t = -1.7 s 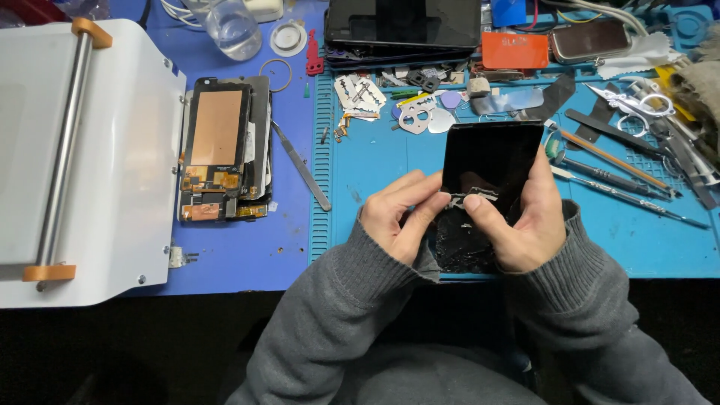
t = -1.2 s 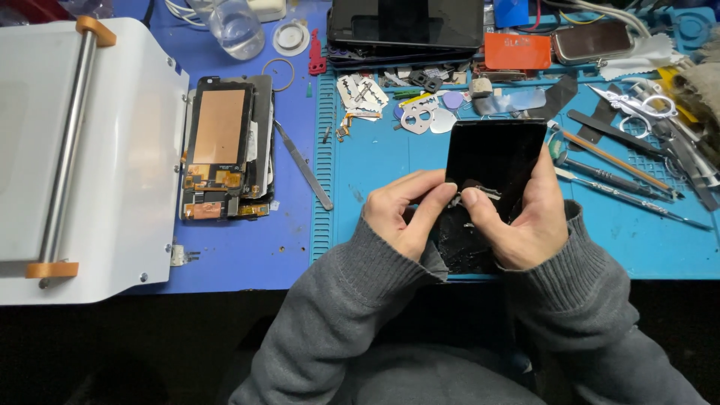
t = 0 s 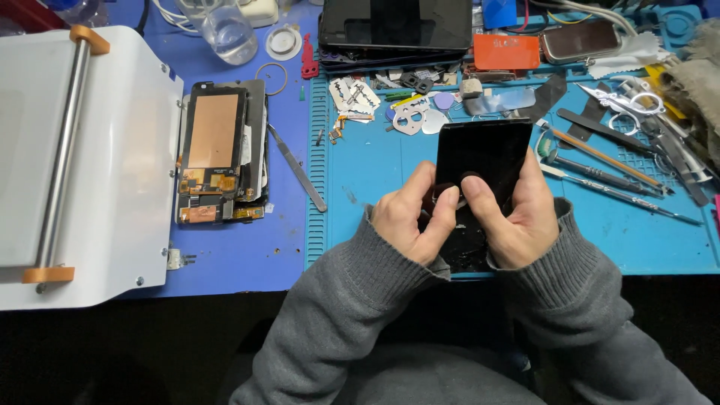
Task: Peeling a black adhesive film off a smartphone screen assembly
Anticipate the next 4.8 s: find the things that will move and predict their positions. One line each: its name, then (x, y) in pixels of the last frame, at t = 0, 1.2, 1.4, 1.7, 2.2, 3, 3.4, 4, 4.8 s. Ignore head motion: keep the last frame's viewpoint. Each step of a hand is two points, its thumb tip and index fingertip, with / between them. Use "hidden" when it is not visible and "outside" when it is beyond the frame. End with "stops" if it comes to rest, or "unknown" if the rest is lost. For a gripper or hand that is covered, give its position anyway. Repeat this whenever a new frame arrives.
right hand: (479, 180)/(488, 136) (501, 189)/(496, 140) (484, 186)/(493, 136) (482, 196)/(499, 131) (482, 189)/(488, 134) (483, 189)/(493, 129) (490, 200)/(498, 134) (481, 207)/(494, 141) (479, 194)/(483, 145)

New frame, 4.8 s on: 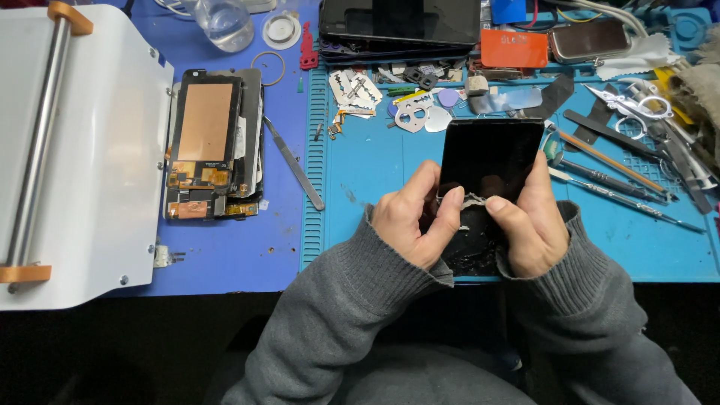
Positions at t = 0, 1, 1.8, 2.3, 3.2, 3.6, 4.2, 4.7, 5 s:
right hand: (485, 194)/(491, 143) (531, 180)/(515, 179) (491, 207)/(496, 164) (486, 195)/(494, 148) (488, 214)/(498, 153) (482, 199)/(489, 150) (479, 192)/(488, 147) (511, 211)/(493, 156) (488, 205)/(492, 146)

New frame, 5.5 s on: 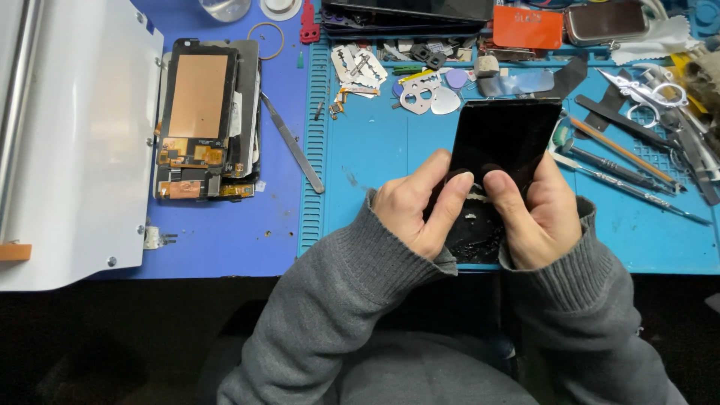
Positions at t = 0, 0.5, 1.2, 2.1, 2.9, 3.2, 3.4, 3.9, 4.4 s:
right hand: (501, 174)/(500, 134) (519, 202)/(504, 135) (492, 201)/(509, 138) (486, 173)/(500, 131) (484, 182)/(498, 137) (492, 198)/(508, 135) (511, 180)/(503, 140) (480, 198)/(504, 144) (491, 198)/(499, 134)

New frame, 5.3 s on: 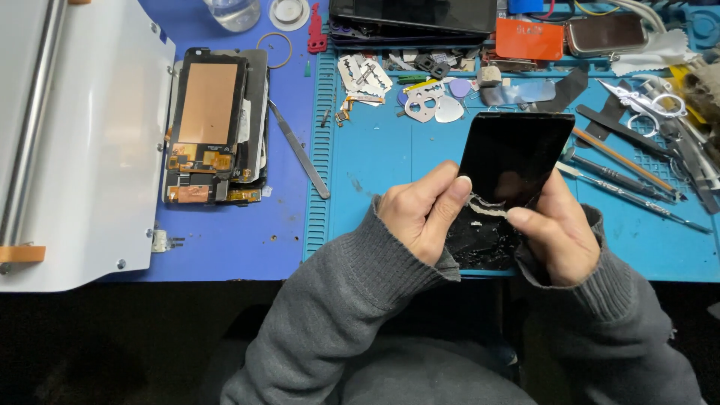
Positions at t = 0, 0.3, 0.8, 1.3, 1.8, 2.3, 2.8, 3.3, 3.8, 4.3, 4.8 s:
right hand: (514, 212)/(507, 149) (499, 195)/(498, 157) (515, 195)/(502, 167) (509, 218)/(506, 159) (503, 207)/(502, 164) (495, 181)/(505, 151) (501, 205)/(511, 153) (480, 212)/(501, 162) (543, 183)/(544, 190) (557, 159)/(550, 180) (562, 173)/(559, 191)

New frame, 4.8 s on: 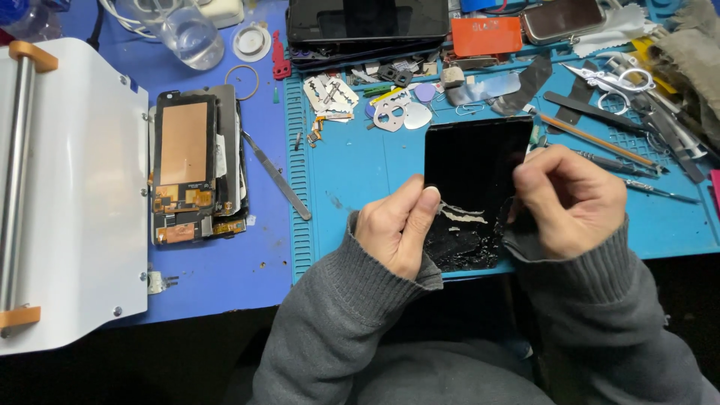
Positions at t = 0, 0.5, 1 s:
right hand: (520, 169)/(521, 186) (526, 170)/(516, 191) (526, 193)/(513, 187)

